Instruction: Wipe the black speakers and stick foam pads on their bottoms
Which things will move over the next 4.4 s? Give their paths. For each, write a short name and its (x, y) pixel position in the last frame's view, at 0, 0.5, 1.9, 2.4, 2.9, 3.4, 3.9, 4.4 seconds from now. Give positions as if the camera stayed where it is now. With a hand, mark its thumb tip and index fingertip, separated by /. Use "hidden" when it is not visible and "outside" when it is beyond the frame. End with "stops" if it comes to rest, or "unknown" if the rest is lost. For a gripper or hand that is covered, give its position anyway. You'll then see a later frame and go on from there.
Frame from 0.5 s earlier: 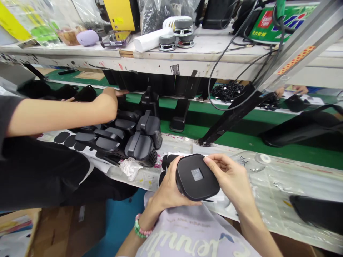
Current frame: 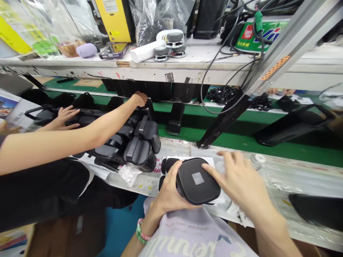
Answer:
black Merkury speaker with handle: (196, 183) (192, 177) (216, 178) (209, 176) (212, 161) (224, 159) (202, 156) (196, 156)
black foam pad with square cutout: (198, 180) (194, 173) hidden hidden hidden hidden hidden hidden
left hand: (201, 207)/(179, 161) (197, 194)/(183, 161) (163, 150)/(172, 151) (158, 147)/(166, 145) (147, 152)/(150, 135) (152, 141)/(162, 136) (146, 139)/(153, 134) (146, 142)/(154, 139)
right hand: (212, 162)/(219, 156) (197, 165)/(193, 153) unknown

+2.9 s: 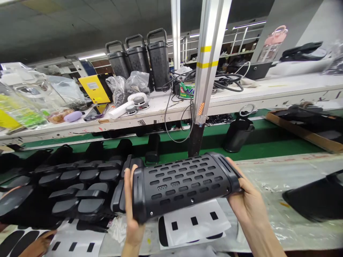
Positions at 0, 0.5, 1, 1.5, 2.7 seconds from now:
black Merkury speaker with handle: (185, 186) (192, 181) (178, 183) (173, 185) (187, 181)
left hand: (127, 195)/(132, 175) (134, 182)/(144, 173) (128, 181)/(135, 174) (129, 183)/(136, 178) (132, 181)/(137, 170)
right hand: (230, 177)/(229, 160) (243, 181)/(251, 156) (217, 190)/(227, 158) (215, 188)/(223, 158) (224, 177)/(225, 159)

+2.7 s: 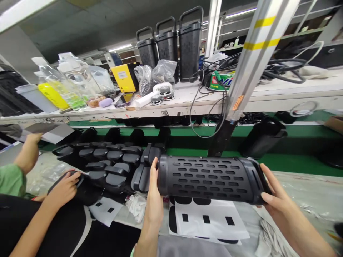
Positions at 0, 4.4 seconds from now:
black Merkury speaker with handle: (210, 179) (203, 183)
right hand: (256, 184)/(259, 165) (282, 175)/(270, 188)

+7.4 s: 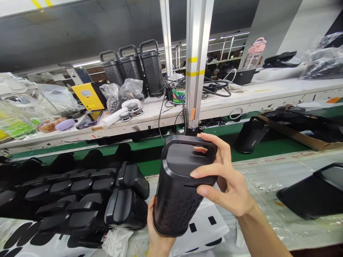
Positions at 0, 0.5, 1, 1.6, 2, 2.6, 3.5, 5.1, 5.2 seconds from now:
black Merkury speaker with handle: (181, 188) (177, 190) (175, 198) (187, 187) (187, 193) (183, 196) (183, 192) (184, 190) (184, 190)
left hand: (159, 197)/(166, 195) (144, 203)/(143, 198) (133, 214)/(128, 192) (137, 204)/(142, 189) (135, 215)/(135, 196) unknown
right hand: (196, 188)/(193, 178) (220, 188)/(207, 173) (237, 152)/(216, 148) (266, 172)/(236, 171) (273, 176)/(244, 175) (267, 172)/(231, 167) (200, 181)/(204, 148) (195, 197)/(190, 194) (195, 200)/(188, 198)

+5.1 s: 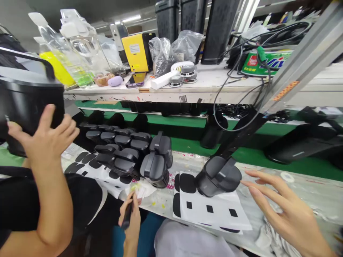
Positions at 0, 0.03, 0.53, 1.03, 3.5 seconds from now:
black-handled mallet with cloth-wrapped head: hidden hidden (199, 229) (305, 222) (174, 210)
right hand: (252, 193)/(242, 187) (252, 196)/(241, 190) (203, 200)/(195, 221) (276, 200)/(257, 201) (193, 225)/(174, 200)

